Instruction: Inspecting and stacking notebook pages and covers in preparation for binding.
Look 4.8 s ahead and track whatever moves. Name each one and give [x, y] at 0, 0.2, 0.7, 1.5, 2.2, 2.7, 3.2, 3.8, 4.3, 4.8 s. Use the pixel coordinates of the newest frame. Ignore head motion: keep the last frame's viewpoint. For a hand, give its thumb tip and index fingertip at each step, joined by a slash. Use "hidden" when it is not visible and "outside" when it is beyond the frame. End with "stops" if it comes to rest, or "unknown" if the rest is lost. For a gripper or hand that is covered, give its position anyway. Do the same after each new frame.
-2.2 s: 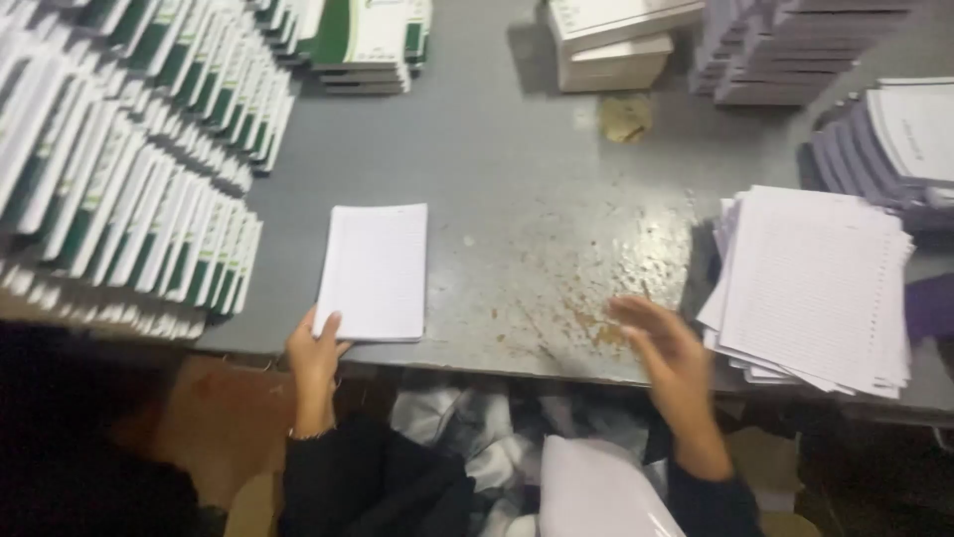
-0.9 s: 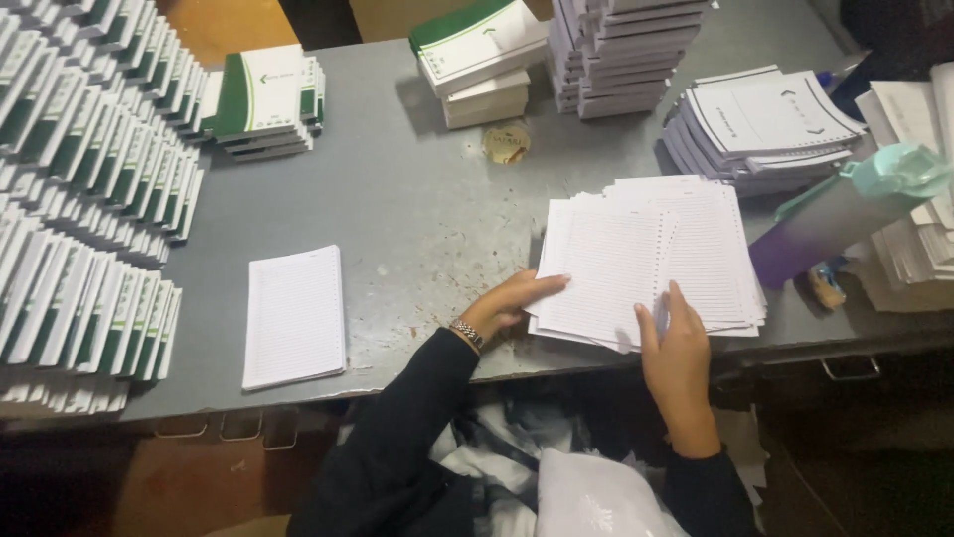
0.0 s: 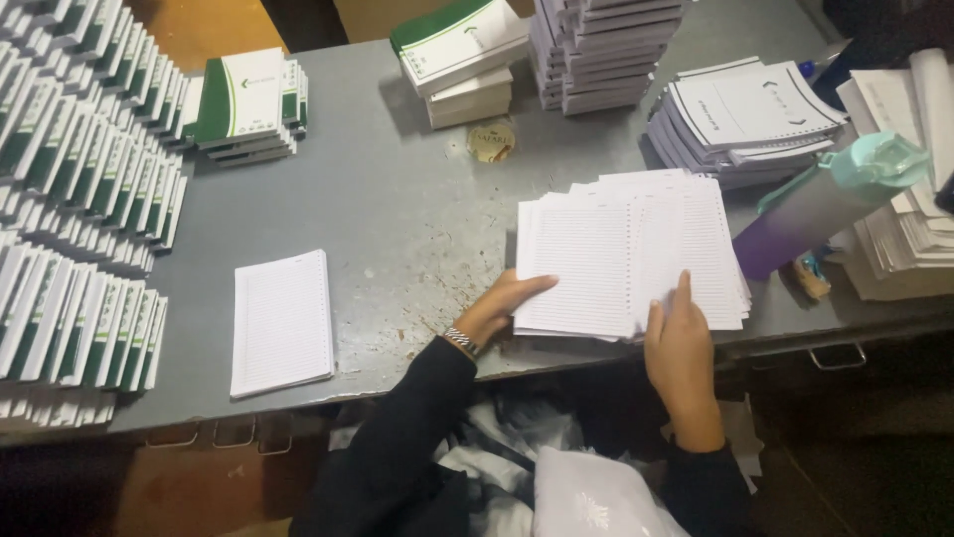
bundle of punched lined pages: [581, 265] [549, 288] [508, 331] [419, 351] [407, 370] [430, 329] [447, 328] [435, 332] [445, 336] [442, 314]
left hand: [569, 270]/[552, 271] [535, 289]/[526, 284] [494, 327]/[491, 308] [414, 361]/[398, 370] [385, 386]/[368, 378] [399, 353]/[389, 333] [414, 344]/[397, 334] [413, 340]/[406, 326] [414, 338]/[407, 317] [426, 338]/[410, 322]
right hand: [656, 305]/[684, 276] [642, 304]/[664, 289] [574, 331]/[608, 304] [479, 381]/[544, 350] [479, 367]/[494, 353] [516, 334]/[518, 318] [494, 341]/[501, 333] [487, 329]/[494, 317] [501, 308]/[504, 298] [436, 349]/[474, 297]

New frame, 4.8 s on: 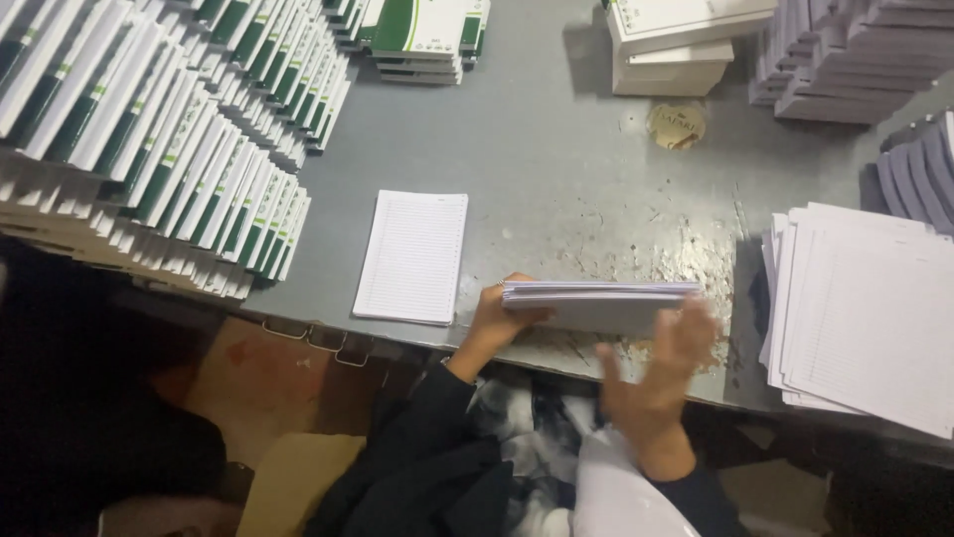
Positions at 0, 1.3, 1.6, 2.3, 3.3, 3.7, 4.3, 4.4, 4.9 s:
bundle of punched lined pages: [601, 303] [597, 312] [597, 313] [598, 308] [417, 268] [402, 253] stops
left hand: [555, 315]/[543, 293] [561, 316]/[547, 305] [563, 316]/[547, 303] [550, 306]/[536, 295] [395, 301]/[403, 315] [382, 307]/[376, 304] [390, 312]/[388, 310] [392, 314]/[390, 312] [381, 312]/[383, 321]
right hand: [595, 340]/[665, 302] [732, 358]/[770, 292] [696, 356]/[676, 287] [653, 341]/[645, 312] [459, 244]/[479, 219] [433, 217]/[447, 193] [446, 215]/[464, 198] [454, 216]/[468, 199] [699, 304]/[719, 274]

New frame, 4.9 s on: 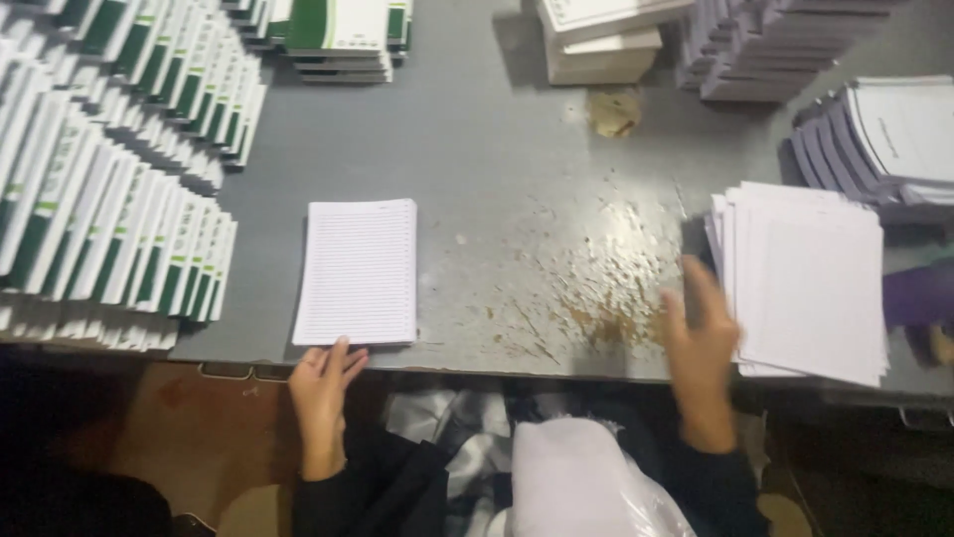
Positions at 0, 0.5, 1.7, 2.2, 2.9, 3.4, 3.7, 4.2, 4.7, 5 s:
bundle of punched lined pages: [805, 283] [805, 283] [700, 288] [559, 351] [586, 306] [569, 312] [572, 325] [566, 328] [575, 374] [543, 374]
left hand: [340, 341]/[343, 350] [542, 345]/[554, 359] [687, 278]/[661, 277] [542, 353]/[531, 333] [533, 334]/[520, 309] [557, 352]/[531, 297] [555, 360]/[529, 294] [546, 352]/[526, 321] [545, 387]/[522, 379] [447, 316]/[480, 318]
right hand: [666, 296]/[682, 266] [805, 319]/[855, 321] [698, 334]/[759, 314] [628, 342]/[615, 365] [615, 327]/[628, 299] [590, 339]/[615, 298] [583, 340]/[597, 307] [591, 337]/[598, 306] [640, 387]/[626, 338] [611, 353]/[618, 326]

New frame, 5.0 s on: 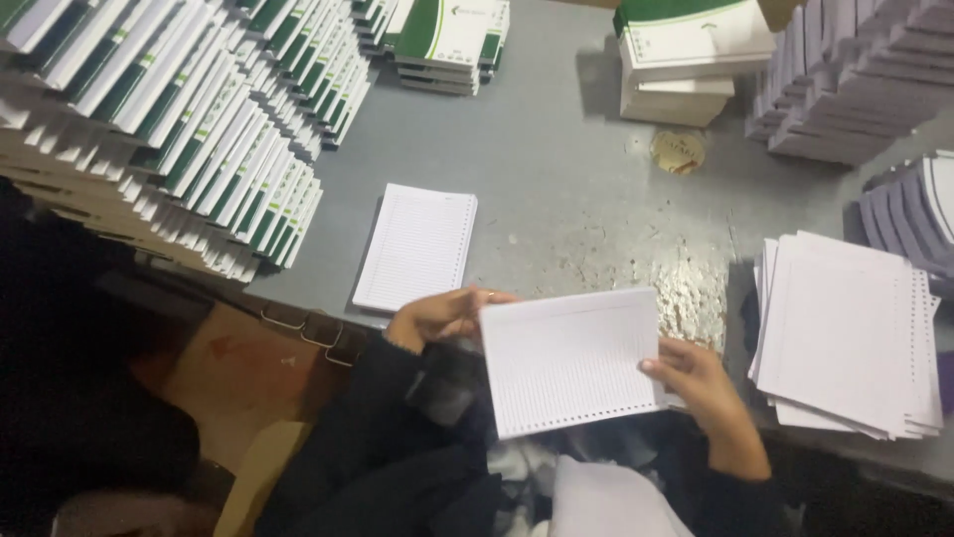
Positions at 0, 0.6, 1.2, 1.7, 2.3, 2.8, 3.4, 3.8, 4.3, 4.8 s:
bundle of punched lined pages: [571, 362] [604, 325] [553, 281] [407, 246] [414, 248] stops
bundle of punched lined pages: [844, 333] [844, 333] [844, 333] [844, 333] [844, 333] [844, 333] [844, 333] [850, 330] [869, 329] [683, 372]
left hand: [491, 288]/[521, 302] [525, 324]/[523, 295] [502, 313]/[493, 307] [400, 309]/[404, 313] [407, 304]/[410, 310] [410, 306]/[412, 321] [482, 345]/[473, 377] [522, 361]/[518, 387] [542, 351]/[549, 379] [667, 367]/[672, 357]
right hand: [641, 357]/[652, 336] [658, 351]/[670, 330] [618, 304]/[641, 288] [453, 198]/[450, 181] [452, 200]/[448, 181] [459, 208]/[451, 185] [747, 344]/[831, 334] [791, 369]/[808, 370] [850, 373]/[844, 374] [652, 443]/[659, 396]

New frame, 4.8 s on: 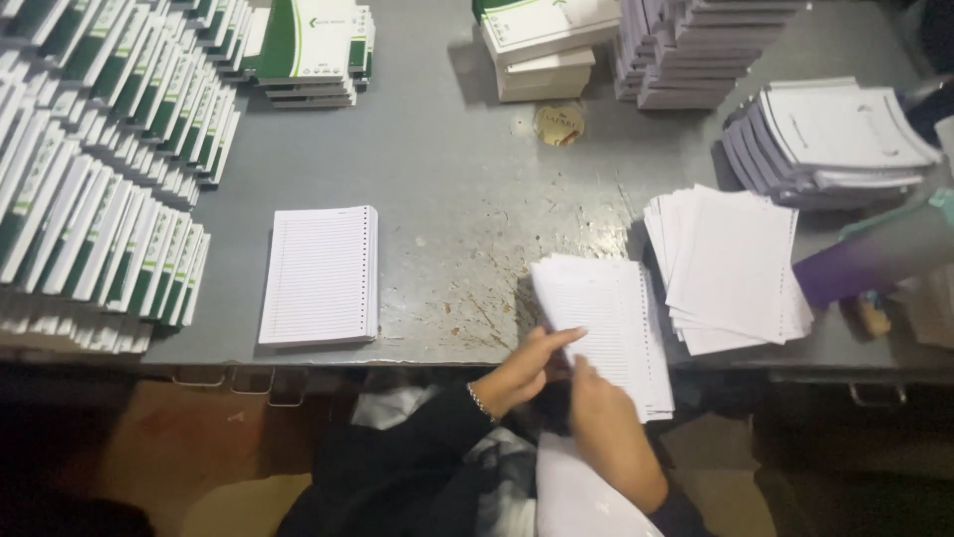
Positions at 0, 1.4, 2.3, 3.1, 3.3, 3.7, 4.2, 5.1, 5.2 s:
bundle of punched lined pages: [601, 331] [518, 294] [513, 297] [508, 303] [507, 308] [501, 310] [508, 313] [501, 299] [502, 297]
left hand: [580, 330]/[586, 320] [490, 314]/[472, 300] [499, 338]/[476, 292] [491, 325]/[481, 308] [490, 323]/[480, 309] [491, 324]/[476, 316] [495, 326]/[477, 310] [486, 324]/[465, 322] [484, 326]/[459, 333]
right hand: [584, 405]/[582, 359] [530, 327]/[553, 289] [507, 344]/[549, 262] [442, 347]/[453, 281] [451, 352]/[461, 285] [497, 341]/[540, 263] [577, 347]/[562, 269] [532, 322]/[537, 291] [532, 323]/[535, 295]

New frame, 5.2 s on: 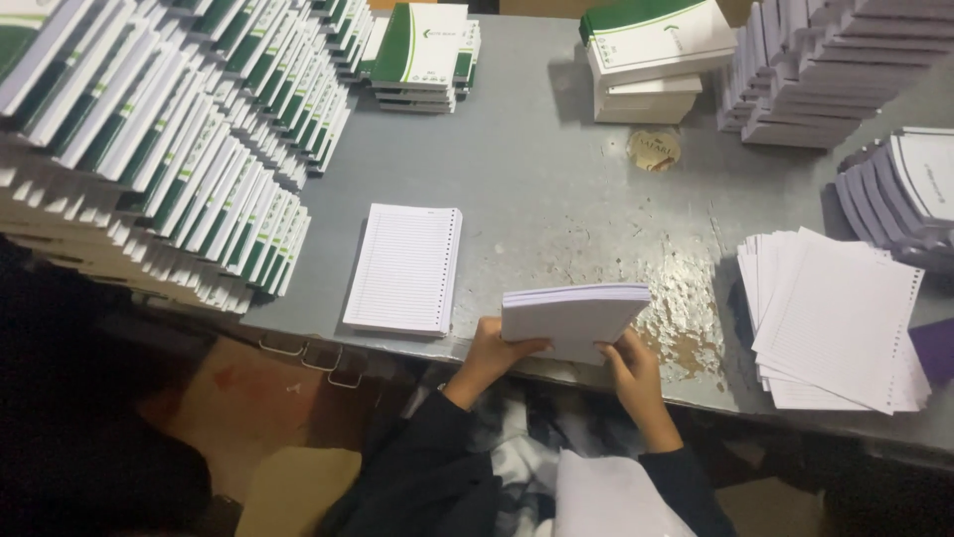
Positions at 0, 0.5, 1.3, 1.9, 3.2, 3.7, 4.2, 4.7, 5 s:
bundle of punched lined pages: [574, 315] [549, 388] [593, 319] [592, 315] [396, 264] [392, 264] [400, 265] stops
left hand: [553, 341]/[527, 343] [532, 379]/[527, 367] [524, 321]/[517, 293] [515, 326]/[512, 302] [381, 313]/[385, 330] [384, 320]/[389, 338] [480, 351]/[480, 381] [534, 360]/[533, 382] [582, 369]/[581, 393]
right hand: [599, 345]/[606, 318] [606, 349]/[587, 335] [645, 353]/[655, 327] [642, 353]/[644, 334] [423, 225]/[438, 199] [456, 232]/[465, 186] [741, 347]/[817, 324] [798, 360]/[803, 353] [801, 356]/[804, 347]

